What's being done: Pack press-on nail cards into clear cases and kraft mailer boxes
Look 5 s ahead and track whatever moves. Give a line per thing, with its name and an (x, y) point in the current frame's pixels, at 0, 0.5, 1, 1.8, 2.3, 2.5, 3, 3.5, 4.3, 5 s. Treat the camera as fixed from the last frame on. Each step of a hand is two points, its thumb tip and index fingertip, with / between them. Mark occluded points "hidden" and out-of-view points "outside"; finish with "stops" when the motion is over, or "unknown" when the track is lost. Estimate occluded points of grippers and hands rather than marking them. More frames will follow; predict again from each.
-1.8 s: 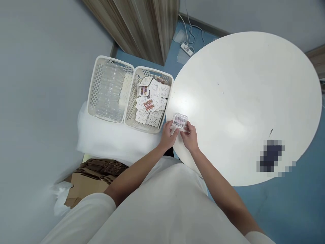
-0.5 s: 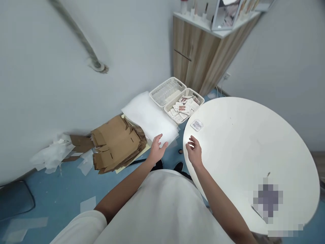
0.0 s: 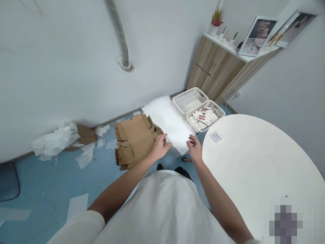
white foam wrapping sheet: (169, 122) (169, 122) (169, 122) (164, 121) (168, 123) (171, 127) (208, 155) (232, 173) (229, 175) (225, 169)
left hand: (171, 144)/(168, 136) (179, 134)/(177, 130) (178, 126)/(175, 128) (171, 126)/(171, 128) (169, 131)/(166, 127) (173, 133)/(168, 128) (204, 152)/(201, 142) (228, 168)/(225, 157) (222, 184)/(230, 180) unknown
right hand: (188, 143)/(190, 136) (182, 135)/(183, 131) (178, 132)/(177, 126) (176, 125)/(175, 123) (182, 128)/(176, 121) (190, 132)/(183, 125) (233, 169)/(229, 160) (257, 198)/(259, 193) (237, 199)/(242, 192) (240, 195)/(244, 186)

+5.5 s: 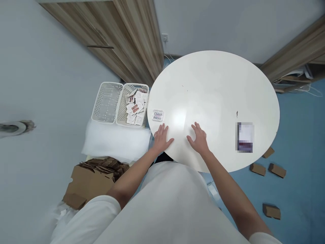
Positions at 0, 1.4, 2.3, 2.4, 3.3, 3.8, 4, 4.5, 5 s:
clear case of press-on nails: (158, 116) (198, 137) (201, 139) (200, 141) (200, 141) (200, 141) (200, 141) (199, 142) hidden
white foam wrapping sheet: (185, 125) (185, 125) (185, 125) (197, 128) (197, 124) (196, 121) (195, 121) (196, 125) (193, 133)
left hand: (173, 139)/(169, 126) (191, 141)/(192, 136) (195, 145)/(195, 139) (196, 151)/(193, 142) (185, 153)/(187, 154) (185, 142)/(185, 137) (185, 142)/(186, 135) (194, 152)/(197, 146) (191, 160)/(193, 153)
right hand: (189, 137)/(191, 125) (204, 149)/(204, 138) (207, 152)/(207, 141) (206, 155)/(206, 146) (203, 164)/(205, 155) (212, 147)/(210, 149) (210, 147)/(209, 145) (202, 152)/(202, 147) (200, 161)/(198, 153)

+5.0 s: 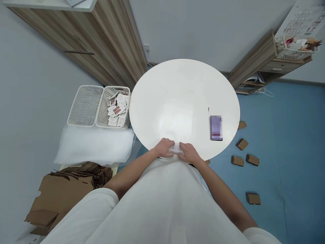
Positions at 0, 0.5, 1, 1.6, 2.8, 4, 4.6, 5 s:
left hand: (172, 153)/(174, 147) (175, 140)/(174, 141) (167, 132)/(166, 135) (171, 141)/(175, 134) (164, 133)/(162, 135) (178, 152)/(183, 143) (178, 152)/(183, 143) (167, 144)/(165, 134)
right hand: (180, 154)/(179, 146) (181, 141)/(180, 141) (185, 135)/(182, 134) (185, 140)/(179, 139) (184, 129)/(184, 128) (189, 141)/(190, 142) (185, 140)/(184, 136) (179, 144)/(180, 136)

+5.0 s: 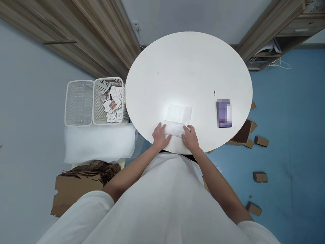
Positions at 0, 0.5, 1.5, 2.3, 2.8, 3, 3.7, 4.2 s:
white foam wrapping sheet: (177, 121) (168, 121) (172, 120) (177, 130) (177, 125) (178, 124) (167, 119) (137, 102)
left hand: (171, 135)/(167, 125) (161, 132)/(159, 131) (173, 133)/(174, 126) (177, 145)/(178, 133) (173, 128)/(170, 122) (173, 127)/(168, 122) (163, 130)/(162, 122) (137, 116)/(134, 107)
right hand: (183, 135)/(183, 126) (178, 133)/(175, 125) (176, 131)/(175, 125) (181, 143)/(178, 134) (181, 121)/(183, 121) (183, 124)/(186, 118) (171, 130)/(173, 120) (141, 111)/(144, 103)

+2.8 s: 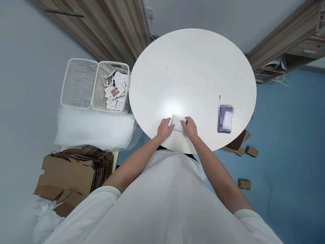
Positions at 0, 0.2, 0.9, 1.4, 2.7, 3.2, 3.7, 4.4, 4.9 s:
white foam wrapping sheet: (178, 123) (179, 123) (169, 116) (142, 94) (140, 92) stops
left hand: (173, 125)/(171, 120) (174, 125)/(169, 118) (163, 126)/(163, 118) (139, 108)/(137, 98) (143, 134)/(143, 128) (121, 155)/(121, 147) (87, 191)/(82, 185) (81, 191)/(85, 185) (78, 194)/(85, 191)
right hand: (182, 120)/(184, 120) (184, 123)/(188, 118) (172, 127)/(174, 118) (144, 103)/(148, 95) (152, 125)/(154, 119) (133, 143)/(133, 138) (87, 167)/(77, 161) (68, 165)/(74, 161) (92, 191)/(98, 183)

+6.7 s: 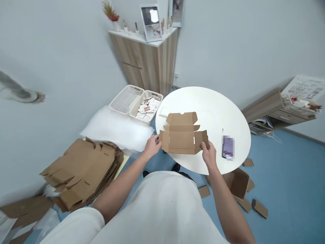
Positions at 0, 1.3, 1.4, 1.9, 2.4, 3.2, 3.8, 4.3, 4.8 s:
kraft cardboard mailer box: (182, 134) (196, 136) (196, 136) (193, 136) (194, 136) (193, 137) (193, 138) (193, 137) (190, 139)
left hand: (160, 142)/(162, 137) (183, 143)/(180, 131) (185, 151)/(186, 138) (182, 146)/(187, 143) (184, 146)/(191, 134) (175, 144)/(170, 131) (179, 140)/(177, 136) (182, 140)/(180, 136) (178, 143)/(179, 138)
right hand: (204, 142)/(202, 141) (211, 148)/(215, 143) (211, 143)/(214, 138) (207, 134)/(206, 134) (208, 137)/(206, 137) (195, 152)/(198, 137) (195, 153)/(197, 137) (192, 154)/(196, 138) (192, 158)/(194, 140)

